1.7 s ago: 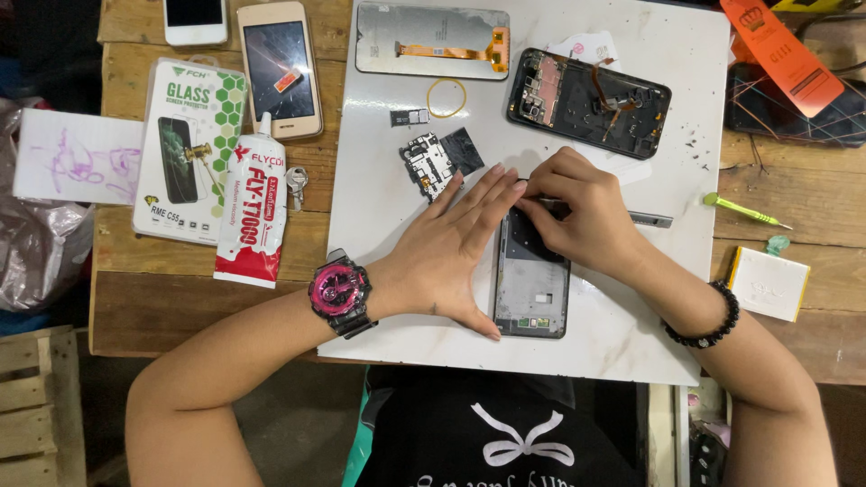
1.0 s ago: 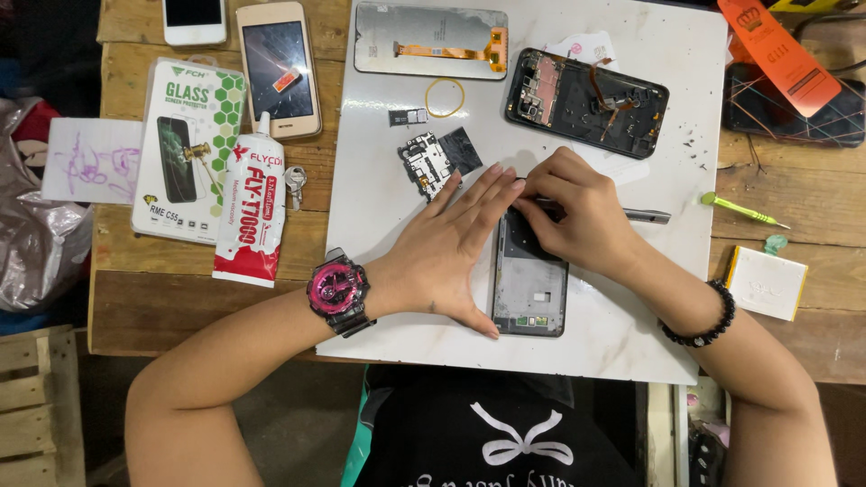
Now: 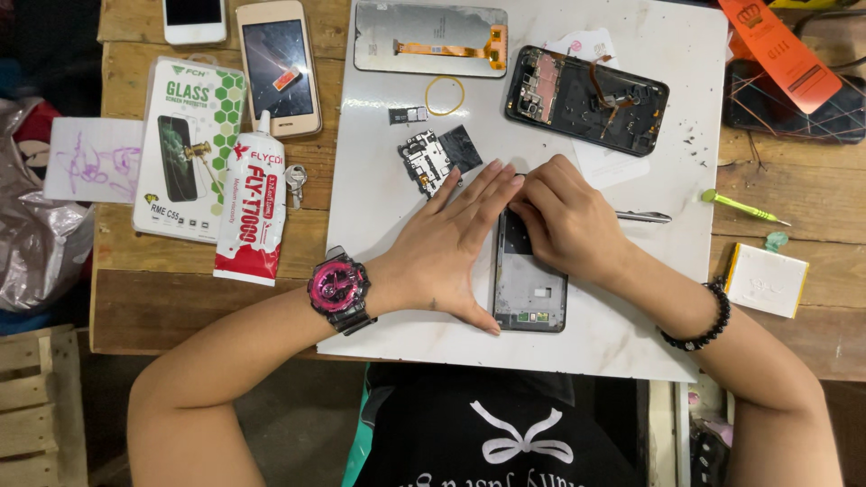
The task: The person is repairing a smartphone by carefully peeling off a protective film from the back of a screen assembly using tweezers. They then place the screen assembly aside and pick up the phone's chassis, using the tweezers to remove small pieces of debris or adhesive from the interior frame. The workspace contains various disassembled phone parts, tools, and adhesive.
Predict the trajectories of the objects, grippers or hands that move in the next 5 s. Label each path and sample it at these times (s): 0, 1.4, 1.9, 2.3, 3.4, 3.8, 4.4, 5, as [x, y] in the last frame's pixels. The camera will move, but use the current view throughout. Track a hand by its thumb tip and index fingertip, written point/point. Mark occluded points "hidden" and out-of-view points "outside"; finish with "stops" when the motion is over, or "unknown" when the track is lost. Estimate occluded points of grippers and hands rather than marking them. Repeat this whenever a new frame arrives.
metal tweezers: [635, 216] [629, 225] [628, 212] [628, 212] [632, 225] [629, 210] [630, 219] [631, 239]
right hand: [520, 208]/[520, 194] [515, 214]/[517, 203] [519, 200]/[516, 186] [517, 197]/[516, 183] [519, 212]/[518, 203] [521, 198]/[516, 185] [518, 209]/[519, 198] [516, 227]/[517, 220]

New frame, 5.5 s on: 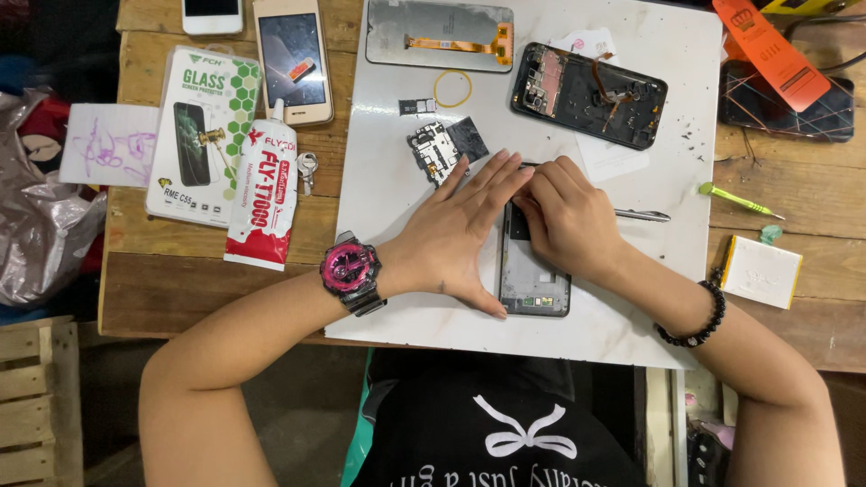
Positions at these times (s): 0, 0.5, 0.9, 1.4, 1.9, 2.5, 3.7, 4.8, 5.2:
metal tweezers: [633, 214] [634, 216] [633, 231] [645, 222] [635, 215] [636, 235] [636, 208] [640, 250] [638, 207]
right hand: [522, 199]/[529, 192] [524, 200]/[529, 192] [522, 223]/[521, 216] [531, 206]/[534, 199] [524, 198]/[528, 191] [521, 224]/[522, 217] [525, 193]/[526, 185] [526, 245]/[524, 239] [528, 194]/[529, 183]

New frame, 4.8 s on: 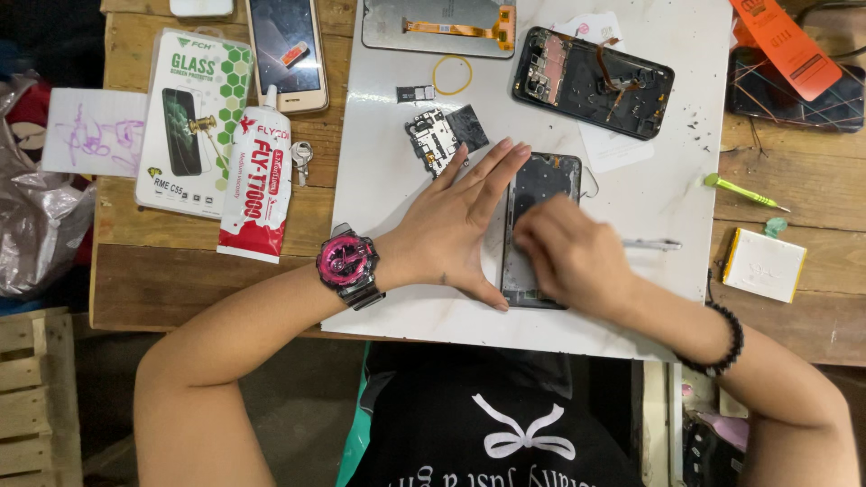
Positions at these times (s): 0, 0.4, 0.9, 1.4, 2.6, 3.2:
metal tweezers: [643, 243] [641, 199] [640, 201] [638, 238] [644, 215] [642, 239]
right hand: [526, 239]/[524, 232] [528, 186]/[529, 174] [526, 184]/[527, 174] [520, 230]/[521, 225] [531, 191]/[532, 186] [529, 220]/[530, 215]

